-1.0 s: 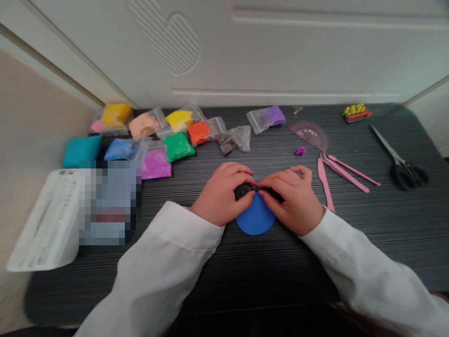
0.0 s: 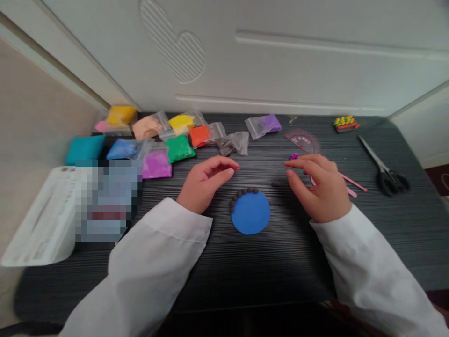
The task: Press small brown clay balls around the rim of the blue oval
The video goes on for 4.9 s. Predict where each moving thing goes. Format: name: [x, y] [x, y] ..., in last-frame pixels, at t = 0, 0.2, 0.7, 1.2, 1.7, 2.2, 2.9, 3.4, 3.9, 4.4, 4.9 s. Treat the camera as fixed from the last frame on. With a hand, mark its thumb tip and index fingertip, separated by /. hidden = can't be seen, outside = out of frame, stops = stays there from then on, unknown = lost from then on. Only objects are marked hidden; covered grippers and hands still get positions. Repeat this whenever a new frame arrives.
small brown clay ball: [276, 184] [275, 185] [278, 173] hidden hidden hidden hidden hidden hidden hidden hidden
left hand: [235, 172]/[239, 169] [230, 168]/[235, 164] [225, 164]/[230, 160] [221, 161]/[228, 157] [213, 158]/[218, 154] [224, 164]/[226, 161] [221, 158]/[223, 154] stops
right hand: [289, 176]/[284, 167] [277, 189]/[272, 182] [284, 178]/[277, 171] [284, 170]/[282, 173] [285, 168]/[281, 162] [277, 168]/[275, 162] [276, 164]/[273, 162] [276, 167]/[273, 161] [270, 171]/[279, 173] [280, 166]/[270, 163] [283, 165]/[273, 156]

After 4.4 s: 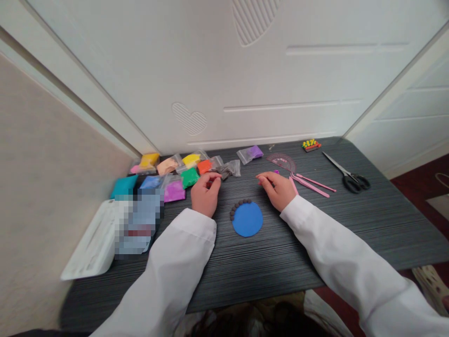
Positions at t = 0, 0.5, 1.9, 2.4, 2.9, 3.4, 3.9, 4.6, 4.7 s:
left hand: [219, 179]/[221, 177] [219, 179]/[222, 177] [219, 179]/[221, 178] [219, 179]/[222, 177] [219, 178]/[222, 177] [233, 194]/[234, 194] [238, 202]/[236, 202] stops
right hand: [261, 180]/[256, 179] [264, 179]/[257, 173] [259, 183]/[268, 191] [264, 179]/[260, 181] [259, 185]/[260, 181] [260, 182]/[261, 188] [258, 183]/[259, 187] [260, 183]/[257, 178] [262, 182]/[257, 177]

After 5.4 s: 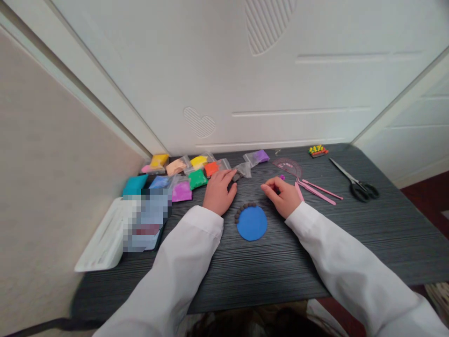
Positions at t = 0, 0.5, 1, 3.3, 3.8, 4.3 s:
small brown clay ball: hidden hidden hidden hidden [221, 188] [196, 196]
left hand: [236, 184]/[238, 171] [226, 171]/[226, 161] [217, 174]/[243, 159] unknown
right hand: [264, 187]/[264, 188] [268, 184]/[269, 191] [238, 211]/[232, 200] [204, 185]/[220, 124] [232, 211]/[246, 126] [223, 261]/[231, 136]

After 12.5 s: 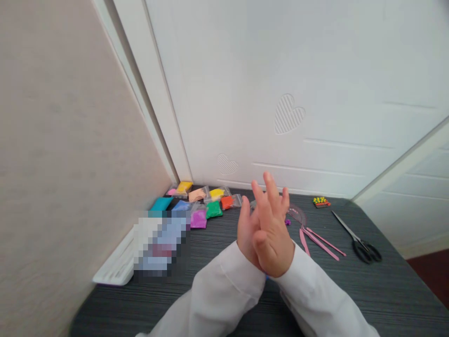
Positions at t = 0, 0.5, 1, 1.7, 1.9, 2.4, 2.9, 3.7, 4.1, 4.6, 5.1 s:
small brown clay ball: hidden [250, 258] [250, 273] [271, 239] [270, 241] [264, 248] [260, 253] [258, 258] [256, 258] [256, 257] [269, 244]
right hand: [249, 232]/[254, 183] [298, 270]/[290, 251] [255, 281]/[248, 271] [273, 245]/[271, 237] [272, 246]/[270, 240] [267, 257]/[266, 237] [265, 263]/[261, 242] [261, 265]/[258, 255] [259, 267]/[256, 256] [260, 267]/[257, 255] [271, 249]/[269, 242]

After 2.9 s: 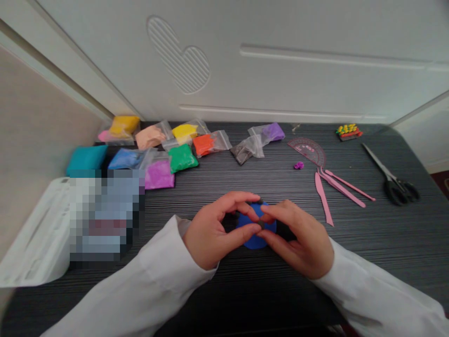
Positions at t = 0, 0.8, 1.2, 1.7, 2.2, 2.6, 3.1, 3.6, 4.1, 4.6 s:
small brown clay ball: [260, 224] [255, 227] [252, 230] [252, 228] [271, 201] [270, 202] [257, 217] [238, 231] stops
left hand: [256, 229]/[259, 200] [237, 210]/[239, 202] [249, 235]/[254, 225] [248, 231]/[252, 224] [234, 224]/[238, 197] [233, 223]/[239, 200] [231, 225]/[240, 201] [231, 221]/[238, 204] stops
right hand: [266, 234]/[260, 210] [260, 236]/[255, 225] [258, 240]/[252, 228] [259, 239]/[254, 228] [275, 209]/[271, 199] [273, 210]/[269, 201] [261, 224]/[256, 215] [242, 237]/[242, 230] stops

